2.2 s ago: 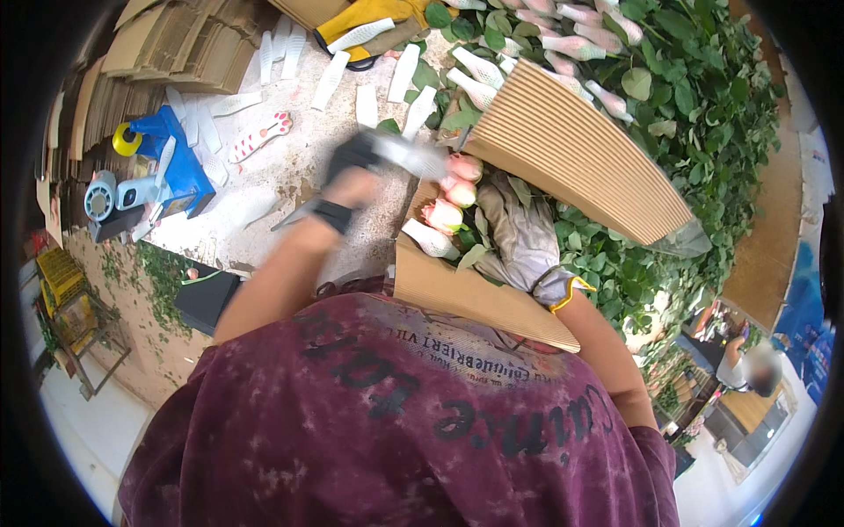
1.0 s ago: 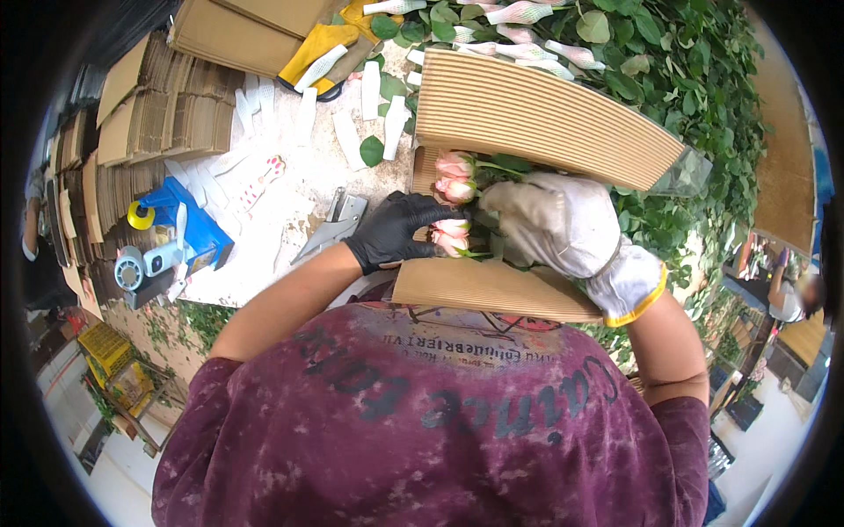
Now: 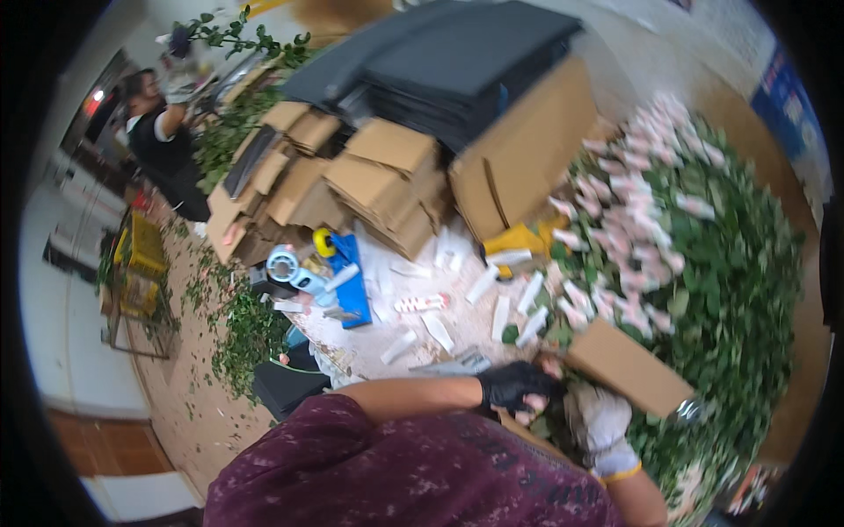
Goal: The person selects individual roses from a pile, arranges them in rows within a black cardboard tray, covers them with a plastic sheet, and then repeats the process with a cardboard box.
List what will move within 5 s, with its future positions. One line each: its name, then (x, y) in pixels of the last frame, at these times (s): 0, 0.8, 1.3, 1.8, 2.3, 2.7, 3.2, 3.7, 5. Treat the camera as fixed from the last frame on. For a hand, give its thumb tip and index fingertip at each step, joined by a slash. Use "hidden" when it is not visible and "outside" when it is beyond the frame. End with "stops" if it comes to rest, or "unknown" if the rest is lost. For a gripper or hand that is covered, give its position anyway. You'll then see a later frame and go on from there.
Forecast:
pink rose with netted bud: hidden hidden (718, 221) (639, 310) (631, 306) (631, 306) hidden hidden hidden
pink rose with netted bud: hidden hidden hidden (708, 212) (725, 187) (676, 261) (593, 209) (657, 304) (649, 318)
left hand: (535, 410)/(544, 403) (542, 393)/(557, 381) (526, 392)/(551, 370) stops
right hand: (570, 395)/(573, 389) (601, 396)/(611, 370) (744, 258)/(745, 255) (670, 343)/(675, 334) (757, 279)/(762, 264) (715, 340)/(718, 321) (728, 267)/(731, 264) (694, 372)/(705, 349) (736, 333)/(735, 323)

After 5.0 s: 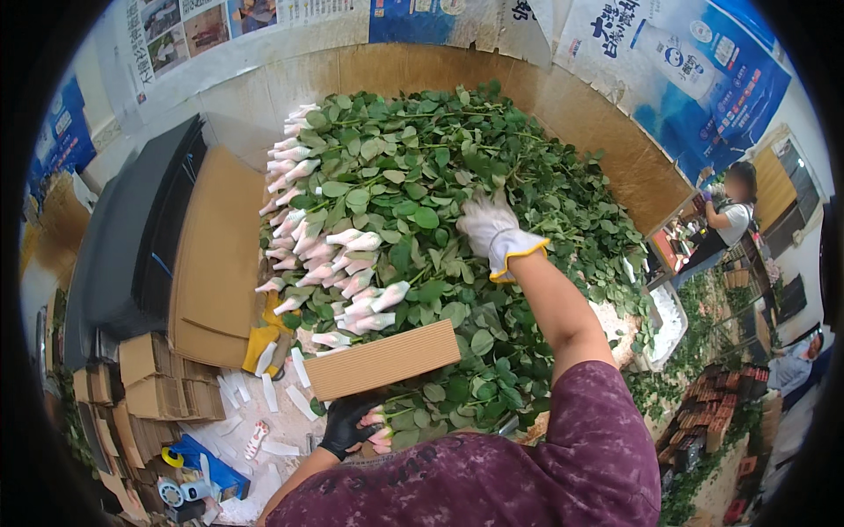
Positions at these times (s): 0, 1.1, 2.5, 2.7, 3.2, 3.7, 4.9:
bunch of pink roses: (378, 428) (381, 413) (387, 417) (386, 420) (383, 418) (360, 425) (378, 420)
white mesh bud sleeve: hidden (396, 432) (393, 414) (395, 417) (385, 412) hidden hidden
left hand: (381, 426)/(378, 401) (378, 406)/(384, 394) (391, 422)/(393, 404) (379, 420)/(385, 403) (386, 419)/(383, 394) (356, 452)/(351, 432) (388, 439)/(385, 413)
right hand: (473, 221)/(466, 215) (470, 386)/(446, 380) (398, 384)/(390, 376) (400, 384)/(389, 377) (396, 420)/(377, 403) (429, 428)/(409, 419) (394, 401)/(381, 395)

